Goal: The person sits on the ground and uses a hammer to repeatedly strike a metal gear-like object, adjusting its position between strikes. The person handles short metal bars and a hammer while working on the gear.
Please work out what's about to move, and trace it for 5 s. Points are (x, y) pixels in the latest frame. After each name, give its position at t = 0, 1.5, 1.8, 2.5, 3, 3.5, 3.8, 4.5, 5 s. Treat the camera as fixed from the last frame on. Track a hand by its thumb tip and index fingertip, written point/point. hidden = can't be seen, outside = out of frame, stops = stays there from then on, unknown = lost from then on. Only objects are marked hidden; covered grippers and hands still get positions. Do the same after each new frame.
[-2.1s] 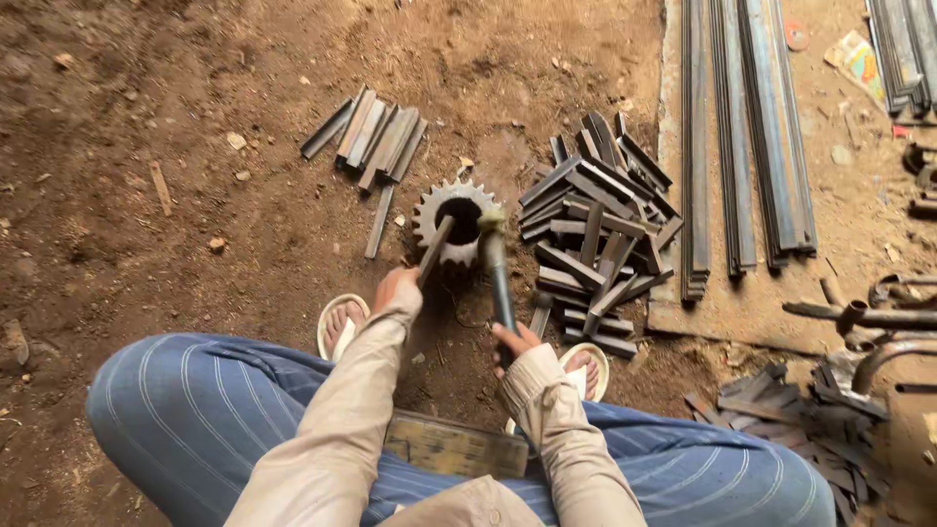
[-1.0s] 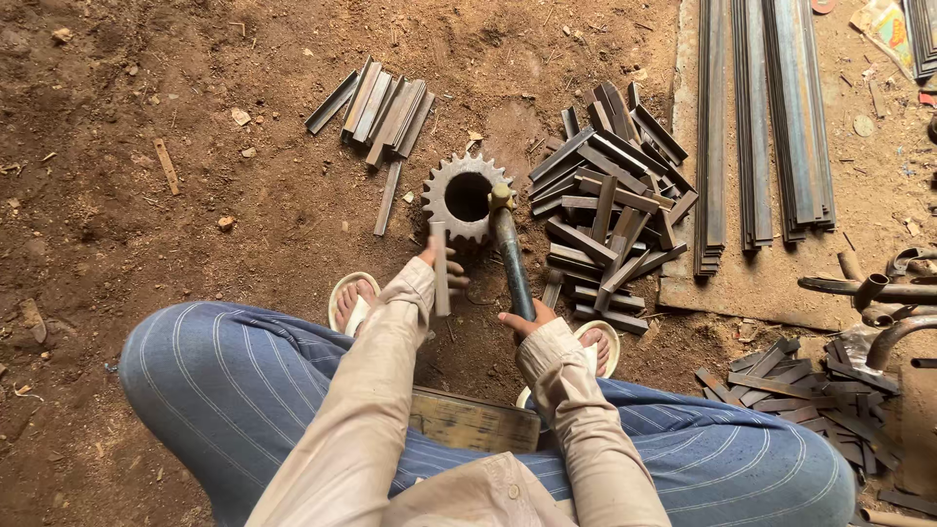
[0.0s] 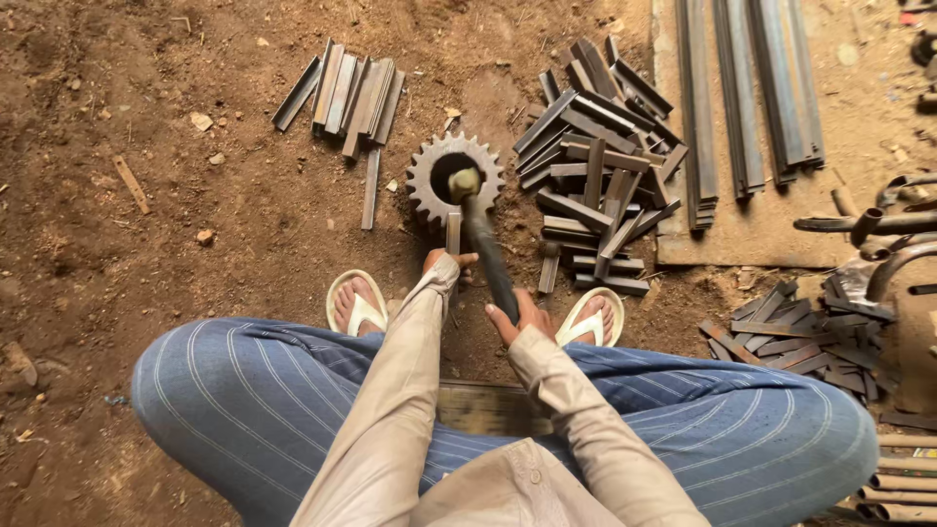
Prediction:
ball-peen hammer: (483, 243) (468, 243) (509, 238) (510, 230) (523, 200) (471, 247) (507, 199) (558, 145) (479, 240)
short angle iron bar: (454, 243) (450, 248) (454, 235) (464, 198) (438, 244) (440, 253) (448, 241) stops
left hand: (480, 256)/(471, 267) (470, 247)/(468, 254) (471, 225)/(464, 239) (475, 210)/(464, 214) (452, 258)/(435, 264) (451, 264)/(438, 270) (456, 257)/(443, 264) (459, 252)/(449, 261) (459, 259)/(452, 270)
right hand: (493, 309)/(509, 300) (488, 302)/(502, 310) (508, 295)/(517, 306) (510, 288)/(520, 302) (514, 291)/(516, 294) (483, 309)/(498, 295) (505, 299)/(516, 278) (532, 280)/(533, 261) (496, 295)/(506, 301)

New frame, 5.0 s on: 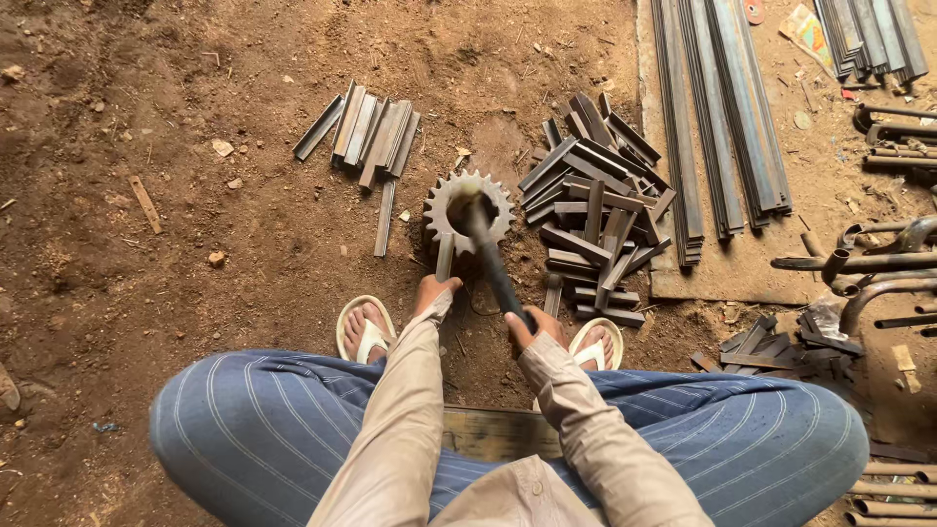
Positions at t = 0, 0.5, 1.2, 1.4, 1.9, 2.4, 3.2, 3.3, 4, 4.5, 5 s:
ball-peen hammer: (490, 261) (494, 242) (511, 229) (491, 259) (520, 264) (522, 264) (521, 264) (522, 264) (508, 233) (514, 248) (530, 251)
short angle iron bar: (445, 262) (441, 261) (445, 255) (442, 257) (454, 206) (467, 199) (465, 198) (465, 206) (457, 204) (451, 201) (462, 191)
left hand: (457, 281)/(450, 291) (453, 281)/(447, 293) (453, 272)/(437, 275) (453, 272)/(433, 271) (459, 220)/(458, 225) (464, 204)/(467, 200) (466, 224)/(461, 215) (468, 235)/(462, 221) (466, 251)/(458, 227) (458, 224)/(450, 210) (461, 196)/(459, 187)
right hand: (506, 315)/(513, 321) (496, 312)/(512, 311) (507, 308)/(519, 308) (502, 325)/(518, 325) (517, 329)/(530, 337) (517, 328)/(532, 340) (516, 328)/(528, 338) (516, 327)/(528, 336) (514, 301)/(531, 296) (519, 316)/(538, 312) (525, 314)/(540, 320)

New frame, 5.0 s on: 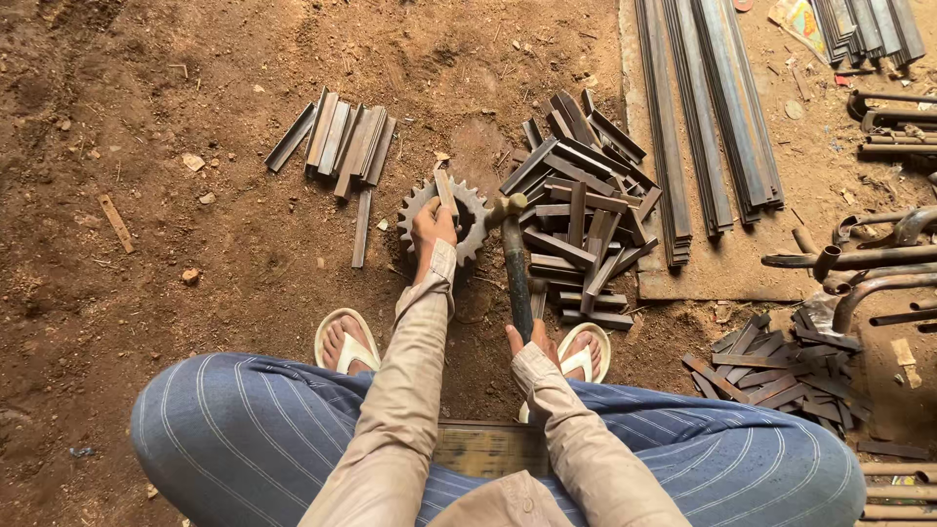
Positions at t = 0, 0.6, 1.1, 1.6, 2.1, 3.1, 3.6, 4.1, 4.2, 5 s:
ball-peen hammer: (515, 261) (517, 261) (629, 182) (463, 239) (482, 278) (503, 341) (503, 329) stops
short angle iron bar: (447, 199) (436, 205) (435, 212) (441, 232) (434, 193) (569, 250) stops
short angle iron bar: (362, 227) (362, 227) (362, 227) (362, 227) (362, 227) (362, 227) (355, 207) (366, 221) (368, 220) (423, 289)
left hand: (443, 207)/(441, 197) (442, 250)/(427, 245) (436, 256)/(427, 255) (426, 255)/(428, 263) (441, 230)/(434, 223) (363, 244)/(342, 246) (362, 248)/(351, 245) (359, 238)/(352, 234) (357, 246)/(346, 235) (416, 317)/(402, 317)
right hand: (511, 326)/(528, 330) (511, 329)/(523, 332) (534, 291)/(546, 280) (484, 316)/(502, 313) (500, 347)/(521, 345) (528, 377)/(538, 357) (526, 364)/(546, 349) (521, 318)/(545, 293) (528, 313)/(550, 288) (531, 332)/(526, 309)

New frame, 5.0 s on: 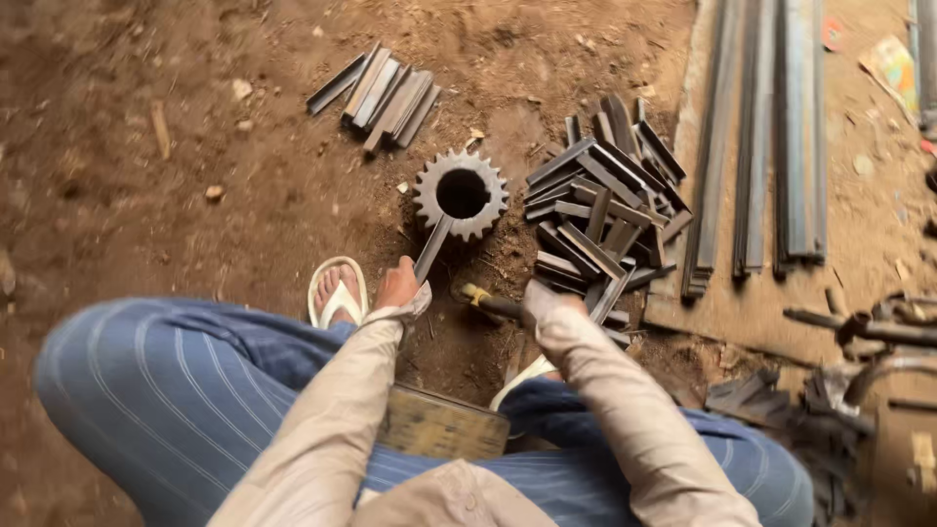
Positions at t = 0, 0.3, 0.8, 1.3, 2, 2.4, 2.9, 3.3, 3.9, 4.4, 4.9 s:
ball-peen hammer: (498, 305) (501, 301) (532, 224) (537, 184) (512, 213) (611, 230) (501, 241) (578, 250) (454, 222) (450, 229) (473, 245)
short angle iron bar: (432, 249) (444, 252) (450, 251) (453, 248) (464, 215) (459, 220) (466, 221) (449, 238) stops
left hand: (423, 279)/(410, 276) (447, 267)/(424, 268) (447, 268)/(430, 272) (452, 268)/(433, 272) (459, 245)/(454, 241) (468, 215)/(462, 209) (473, 220)/(466, 213) (461, 247)/(454, 257) (448, 255)/(434, 257) (447, 258)/(434, 261) (453, 244)/(436, 251)
right hand: (527, 316)/(528, 294) (497, 323)/(513, 306) (461, 267)/(486, 253) (487, 268)/(508, 255) (493, 293)/(511, 279) (522, 305)/(544, 301) (483, 322)/(502, 304) (508, 321)/(528, 318) (447, 273)/(470, 256) (446, 286)/(474, 248) (463, 300)/(488, 269)

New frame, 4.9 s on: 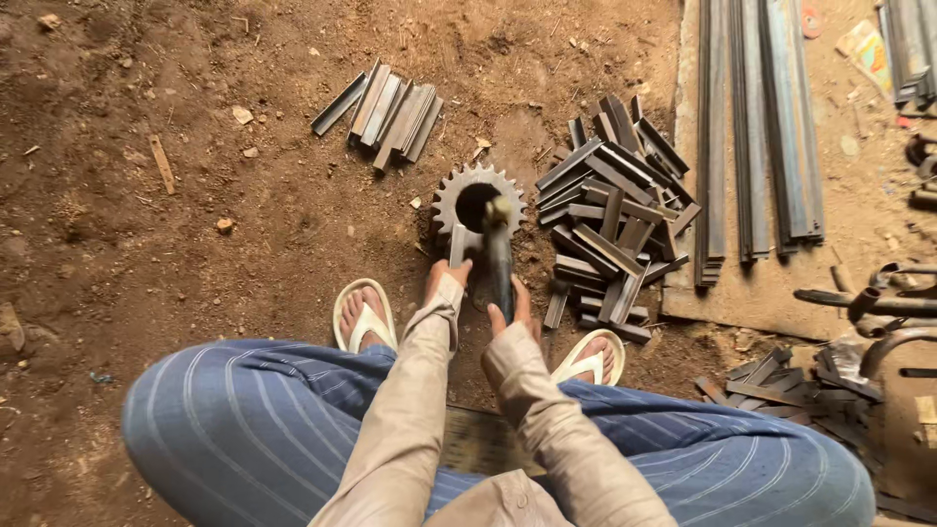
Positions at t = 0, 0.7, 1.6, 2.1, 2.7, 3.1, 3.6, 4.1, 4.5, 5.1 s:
ball-peen hammer: (499, 256) (511, 256) (476, 256) (677, 201) (508, 243) (565, 204) (547, 250) (528, 260) stops
short angle iron bar: (457, 249) (442, 222) (455, 260) (455, 255) (453, 266) (455, 259) (465, 251) (463, 198) (474, 190) (483, 192)
left hand: (471, 255)/(453, 263) (459, 259)/(462, 262) (466, 280)/(452, 286) (462, 277)/(455, 290) (462, 278)/(450, 290) (459, 277)/(445, 288) (473, 275)/(452, 270) (461, 210)/(466, 208) (478, 193)/(481, 187) (491, 219)/(485, 207)
right hand: (496, 312)/(516, 279) (506, 306)/(520, 295) (479, 305)/(495, 296) (549, 281)/(557, 263) (509, 305)/(519, 302) (533, 286)/(508, 274) (539, 305)/(543, 312) (518, 312)/(531, 316) (512, 312)/(525, 319) (511, 312)/(522, 319)

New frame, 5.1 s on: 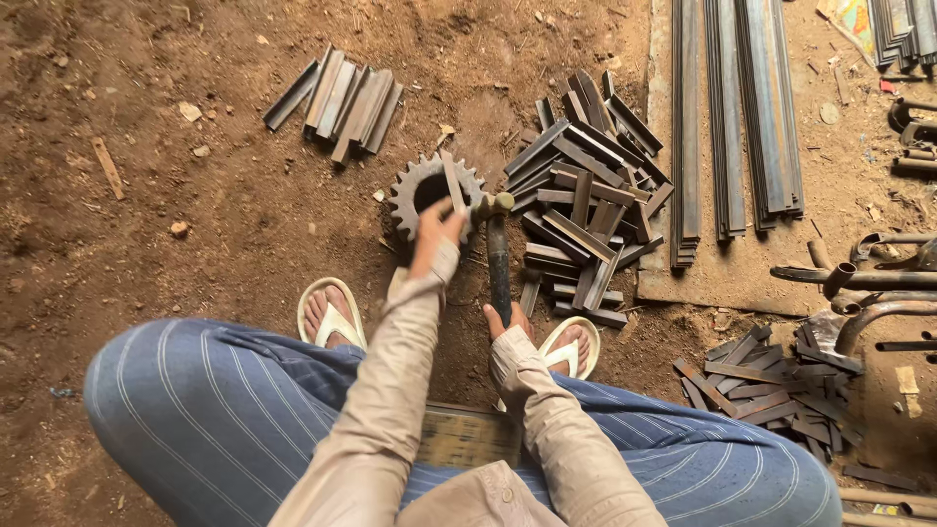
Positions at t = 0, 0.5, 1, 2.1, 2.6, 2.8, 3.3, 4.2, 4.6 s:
ball-peen hammer: (498, 252) (515, 228) (492, 242) (500, 250) (502, 253) (505, 277) (502, 253) (499, 262) (493, 238)
short angle iron bar: (454, 186) (458, 193) (459, 193) (462, 179) (450, 153) (548, 134) (560, 214) stops
short angle iron bar: (351, 119) (351, 119) (351, 119) (351, 119) (351, 119) (351, 119) (356, 123) (358, 153) (372, 170)
left hand: (461, 214)/(455, 201) (462, 242)/(448, 221) (458, 241)/(448, 221) (459, 182)/(465, 182) (450, 182)/(452, 176) (513, 184)/(497, 160) (357, 162)/(337, 162) (358, 177)/(353, 174) (395, 208)/(383, 195)
right hand: (488, 308)/(499, 313) (498, 300)/(501, 309) (494, 295)/(502, 303) (489, 305)/(502, 315) (490, 306)/(502, 319) (487, 306)/(502, 317) (497, 305)/(508, 300) (487, 297)/(501, 296) (480, 286)/(497, 285)

